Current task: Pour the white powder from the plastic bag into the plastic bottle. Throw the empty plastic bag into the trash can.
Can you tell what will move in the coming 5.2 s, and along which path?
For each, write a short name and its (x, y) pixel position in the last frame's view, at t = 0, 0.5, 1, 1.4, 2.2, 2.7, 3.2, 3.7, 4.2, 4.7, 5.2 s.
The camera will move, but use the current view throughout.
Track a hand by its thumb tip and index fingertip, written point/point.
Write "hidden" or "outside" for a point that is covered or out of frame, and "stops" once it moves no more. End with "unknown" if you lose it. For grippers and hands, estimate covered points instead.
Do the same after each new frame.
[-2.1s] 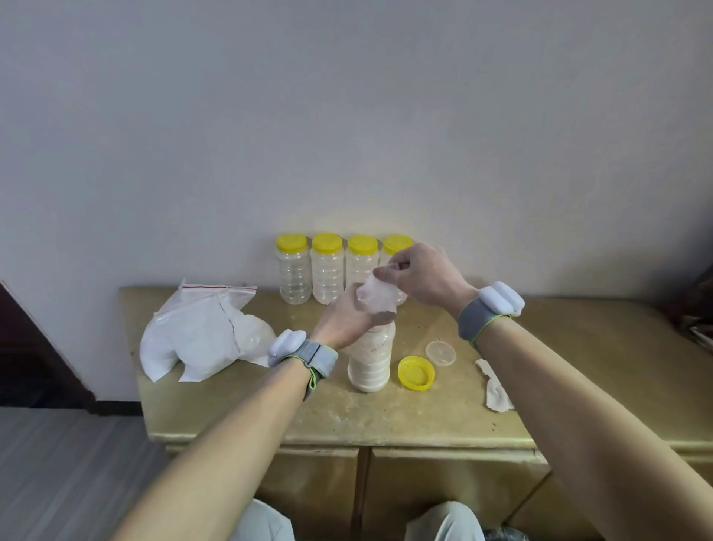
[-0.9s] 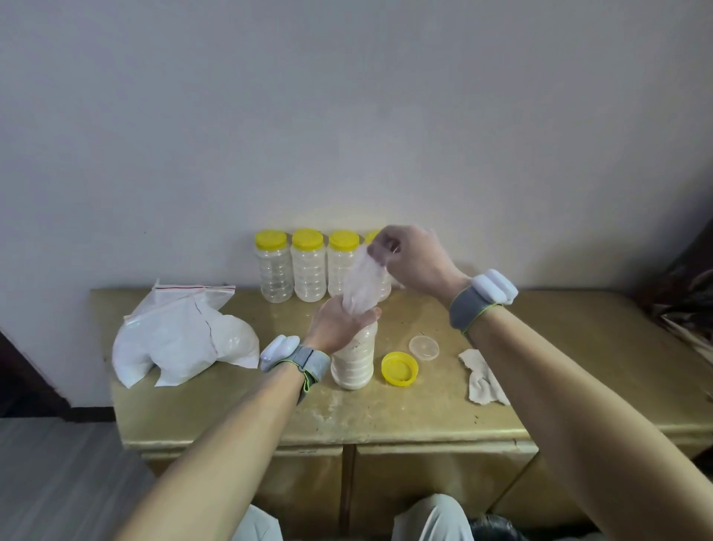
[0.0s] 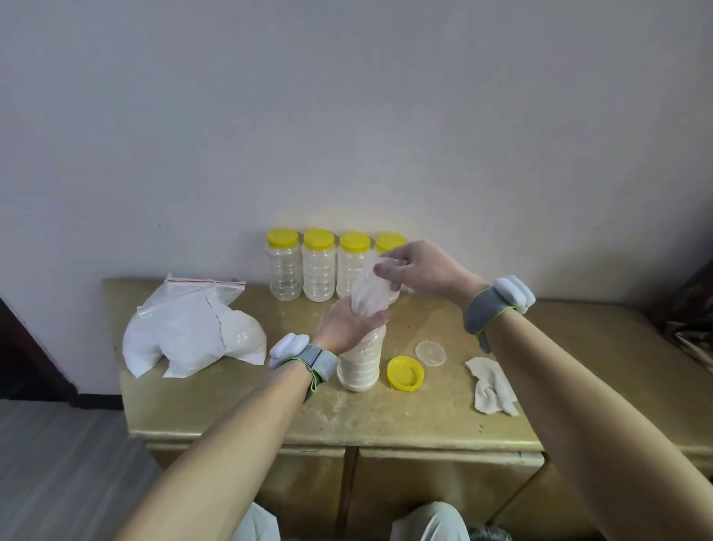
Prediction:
clear zip bag of white powder: (372, 290) (378, 275) (376, 295) (395, 283) (398, 310) (448, 306) (574, 435) (544, 533) outside hidden hidden
left hand: (390, 313)/(376, 308) (390, 313)/(379, 311) (389, 313)/(375, 310) (394, 317)/(370, 294) (371, 300)/(367, 280) (416, 285)/(414, 272) (529, 378)/(503, 377) (502, 440)/(497, 426) (499, 429)/(501, 416) (381, 284)/(387, 275) (196, 307)/(209, 291)
right hand: (376, 265)/(378, 261) (390, 239)/(389, 245) (391, 261)/(387, 265) (430, 254)/(426, 263) (419, 348)/(417, 360) (427, 315)/(441, 293) (567, 430)/(570, 438) (541, 539)/outside (537, 487)/(542, 489) (408, 312)/(412, 304) (290, 279)/(296, 276)

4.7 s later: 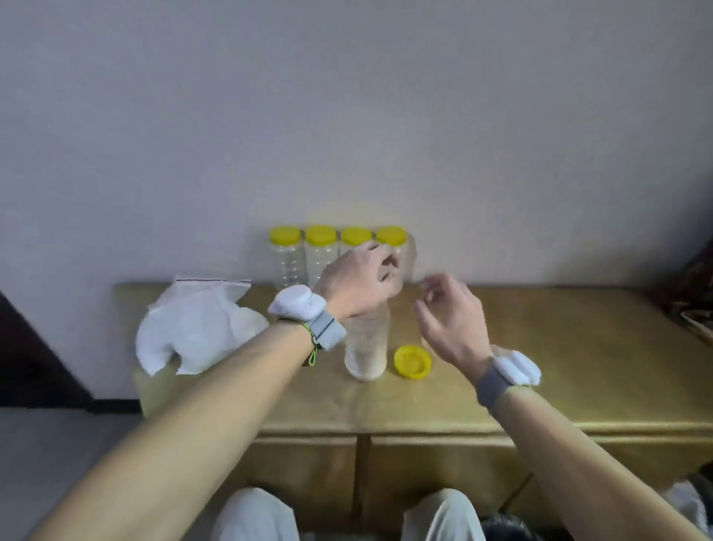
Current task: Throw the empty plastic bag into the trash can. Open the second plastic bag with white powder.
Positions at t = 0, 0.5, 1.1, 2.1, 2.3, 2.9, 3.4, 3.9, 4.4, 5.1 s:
clear zip bag of white powder: (247, 325) (247, 325) (259, 333) (306, 373) stops
left hand: (394, 275)/(399, 266) (217, 303)/(228, 288) (230, 304)/(238, 309) (314, 335)/(314, 342) (319, 336)/(319, 343) (321, 319)/(318, 332) (311, 323)/(308, 330) (297, 322)/(294, 332) (304, 322)/(304, 326) (292, 321)/(289, 328)
right hand: (421, 301)/(425, 293) (305, 274)/(311, 270) (287, 379)/(296, 362) (325, 348)/(326, 345) (330, 339)/(330, 341) (322, 332)/(326, 340) (316, 335)/(321, 340) (312, 335)/(314, 344) (310, 333)/(311, 341) (312, 338)/(314, 340)

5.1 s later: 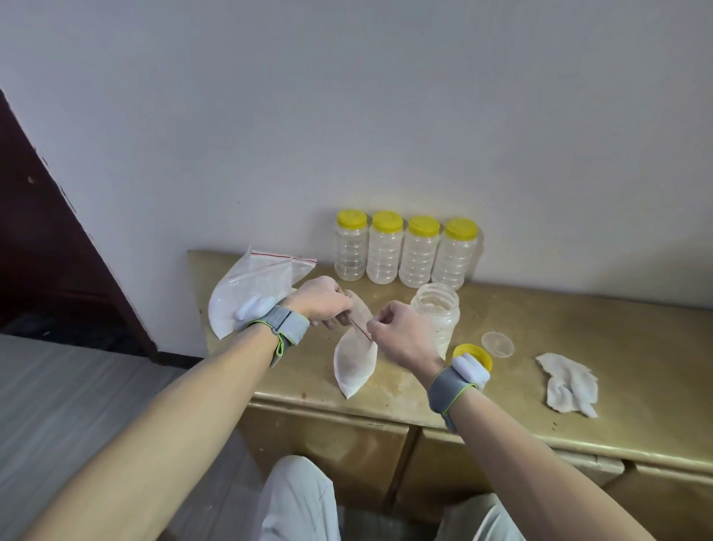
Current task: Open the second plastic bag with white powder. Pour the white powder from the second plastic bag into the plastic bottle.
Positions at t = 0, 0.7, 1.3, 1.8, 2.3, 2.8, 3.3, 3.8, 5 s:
clear zip bag of white powder: (355, 354) (352, 341) (352, 336) (359, 336) (357, 334) (344, 340) (355, 278) (444, 230) (466, 268)
left hand: (351, 303)/(348, 310) (327, 293)/(328, 295) (319, 298)/(323, 294) (382, 344)/(349, 284) (389, 338)/(362, 292) (362, 292)/(352, 295) (330, 247)/(344, 236) (398, 226)/(388, 253) (442, 305)/(432, 308)
right hand: (372, 323)/(373, 325) (400, 303)/(402, 305) (384, 298)/(384, 301) (382, 372)/(381, 356) (344, 377)/(365, 352) (339, 360)/(353, 360) (378, 273)/(338, 294) (461, 210)/(451, 225) (468, 259)/(479, 243)

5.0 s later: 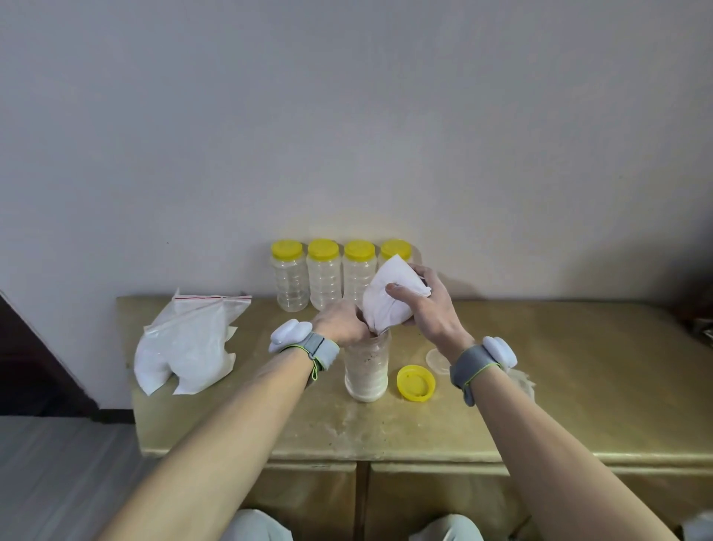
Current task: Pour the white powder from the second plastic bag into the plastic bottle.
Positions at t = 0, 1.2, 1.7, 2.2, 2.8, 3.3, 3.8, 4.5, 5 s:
clear zip bag of white powder: (391, 293) (390, 292) (392, 289) (393, 284) (387, 284) stops
left hand: (375, 332)/(365, 336) (381, 335)/(371, 323) (378, 328)/(370, 315) (374, 317)/(373, 308) (373, 309)/(370, 302) (369, 298)/(363, 299) (363, 298)/(361, 294) (360, 292)/(354, 293) (358, 290)/(354, 295)
right hand: (387, 286)/(400, 267) (390, 284)/(404, 265) (391, 281)/(407, 266) (393, 276)/(408, 262) (388, 273)/(401, 257) (389, 265)/(402, 254) (386, 271)/(399, 256) stops

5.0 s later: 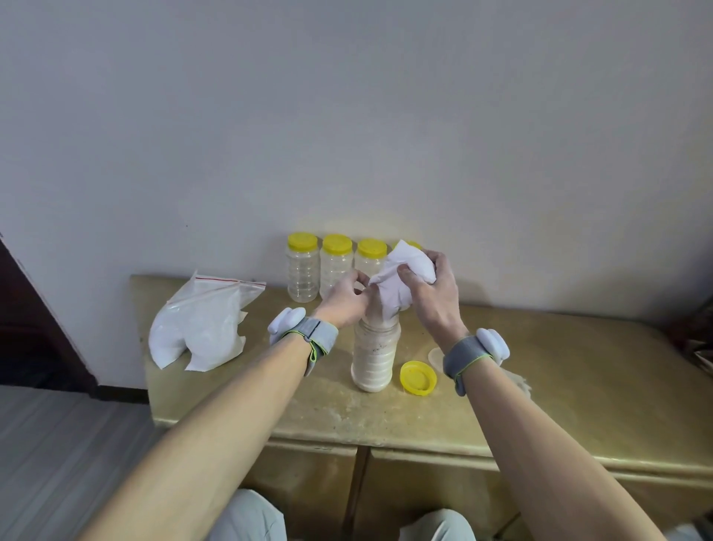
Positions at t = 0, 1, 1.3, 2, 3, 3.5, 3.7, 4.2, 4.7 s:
clear zip bag of white powder: (399, 277) (399, 277) (406, 279) (430, 304) (405, 348) (398, 358) (394, 358) (394, 351) (402, 332)
left hand: (374, 282)/(370, 286) (374, 284)/(374, 283) (378, 282)/(378, 283) (416, 324)/(402, 299) (404, 312)/(395, 305) (391, 314)/(383, 304) (373, 310)/(378, 309) (369, 295)/(382, 300) (404, 285)/(399, 281)
right hand: (403, 266)/(414, 255) (408, 259)/(417, 250) (416, 261)/(426, 253) (449, 296)/(453, 295) (410, 348)/(417, 342) (394, 327)/(392, 318) (398, 323)/(408, 328) (401, 310)/(416, 323) (408, 290)/(420, 305)

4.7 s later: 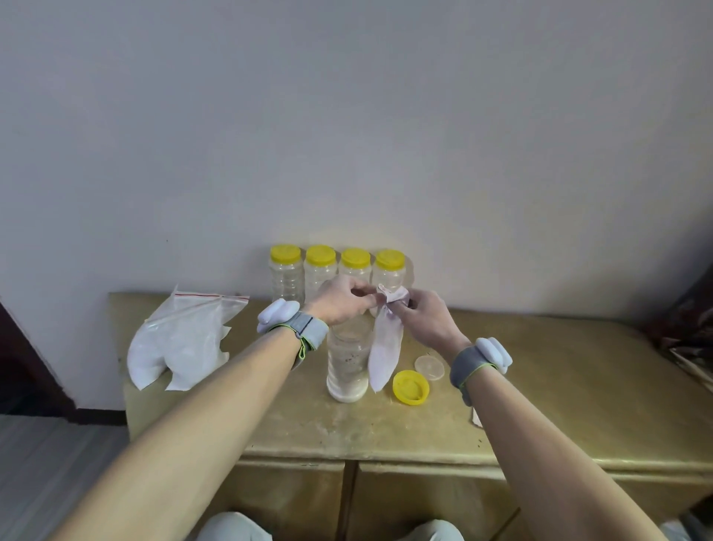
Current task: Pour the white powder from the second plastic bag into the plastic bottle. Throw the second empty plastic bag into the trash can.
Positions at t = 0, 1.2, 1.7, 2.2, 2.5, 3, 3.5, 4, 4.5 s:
clear zip bag of white powder: (385, 344) (400, 321) (390, 334) stops
small clear round inner lid: (430, 367) (430, 367) (430, 367) (430, 367) (430, 367) (430, 367) (430, 367) (421, 369) (422, 339)
left hand: (385, 297)/(380, 292) (382, 307)/(381, 304) (367, 301)/(365, 297) (331, 304)/(344, 303) (309, 315)/(327, 306) (355, 352)/(349, 308) (376, 348)/(366, 312) (376, 349)/(367, 319) (380, 356)/(338, 312)
right hand: (389, 301)/(401, 316) (405, 318)/(407, 314) (433, 326)/(429, 319) (371, 305)/(367, 310) (366, 322)/(345, 322) (381, 314)/(364, 301) (418, 360)/(448, 357) (418, 365)/(440, 363) (420, 336)/(420, 336)

